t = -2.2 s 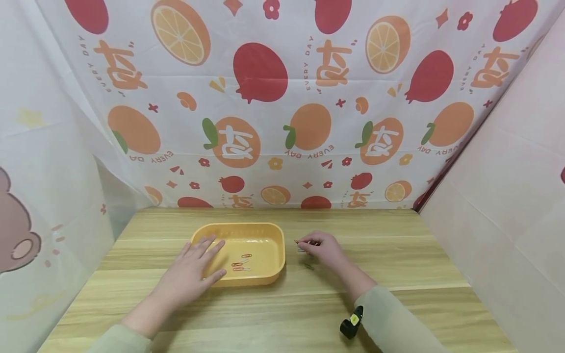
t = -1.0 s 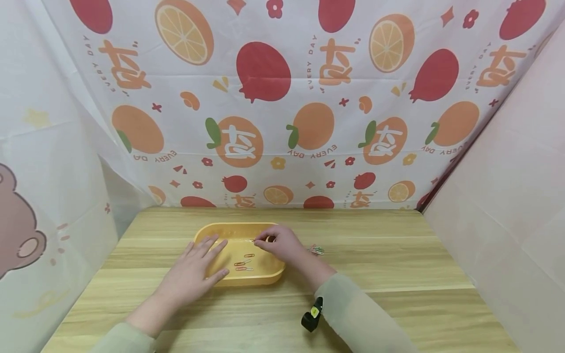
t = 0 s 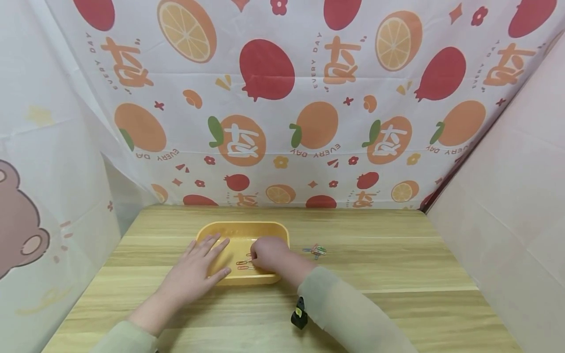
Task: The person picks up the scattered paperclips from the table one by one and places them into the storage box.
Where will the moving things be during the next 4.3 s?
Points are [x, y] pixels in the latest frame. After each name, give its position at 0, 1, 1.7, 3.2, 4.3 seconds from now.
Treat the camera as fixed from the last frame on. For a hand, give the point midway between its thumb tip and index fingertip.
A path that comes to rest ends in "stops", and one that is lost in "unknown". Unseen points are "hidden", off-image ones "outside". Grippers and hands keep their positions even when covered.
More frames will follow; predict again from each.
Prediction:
right hand: [241, 264] [236, 254] [260, 237] [303, 267] [300, 269]

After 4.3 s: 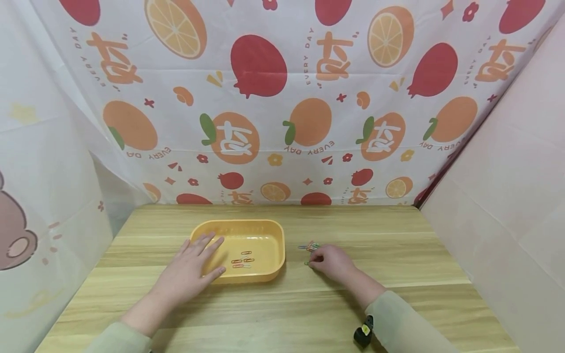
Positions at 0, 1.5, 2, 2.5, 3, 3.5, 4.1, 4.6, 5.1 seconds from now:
green paperclip: [308, 264] [305, 243] [282, 230] [249, 231] [236, 236] [235, 250] [233, 255] stops
right hand: [295, 267] [291, 245] [267, 233] [235, 232] [222, 238] [222, 253] [219, 258] [216, 255] [216, 248]

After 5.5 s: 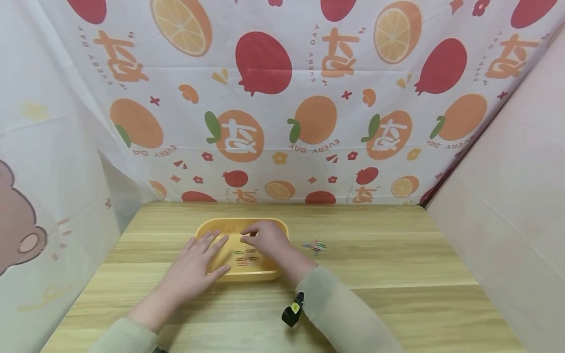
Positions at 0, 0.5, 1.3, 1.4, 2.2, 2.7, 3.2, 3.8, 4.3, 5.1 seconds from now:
right hand: [225, 238] [242, 231] [290, 237] [296, 238] [311, 243] [309, 246] [308, 247] [309, 249] [308, 249] [305, 245]

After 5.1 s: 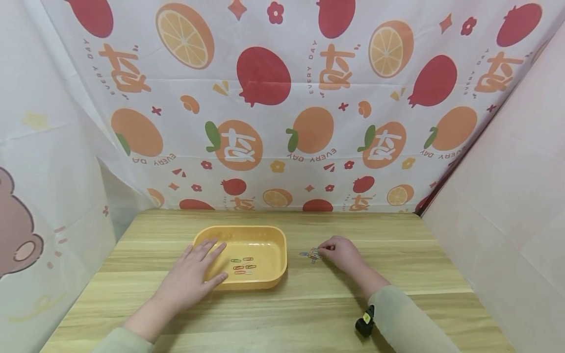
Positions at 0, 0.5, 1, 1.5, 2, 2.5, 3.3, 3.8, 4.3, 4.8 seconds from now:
green paperclip: [316, 250] [306, 245] [293, 241] [275, 238] [252, 241] [244, 251] [239, 262] stops
right hand: [303, 252] [294, 248] [280, 243] [261, 240] [239, 243] [231, 254] [226, 266] [226, 264] [225, 256] [232, 247]

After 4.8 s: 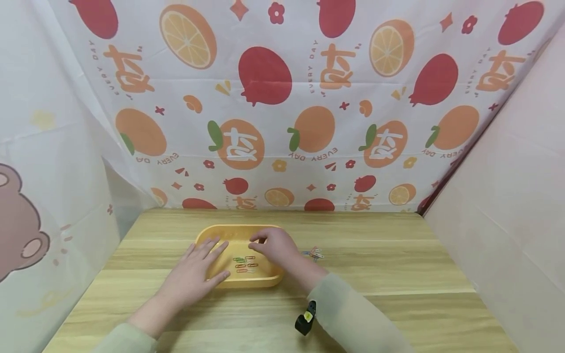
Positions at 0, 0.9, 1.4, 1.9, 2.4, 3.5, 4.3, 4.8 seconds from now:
right hand: [234, 246] [287, 252] [305, 257] [308, 257] [306, 258] [305, 259] [305, 256] [301, 250]

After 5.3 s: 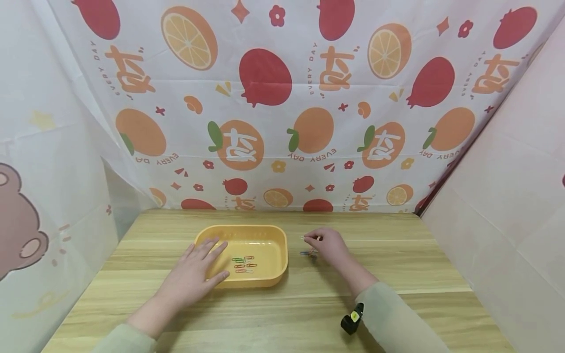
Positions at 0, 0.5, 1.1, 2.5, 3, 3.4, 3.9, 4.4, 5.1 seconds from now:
white paperclip: [303, 237] [282, 232] [255, 233] [249, 255] stops
right hand: [289, 240] [268, 235] [241, 236] [236, 254] [235, 254] [232, 250] [231, 241] [246, 232] [288, 247]

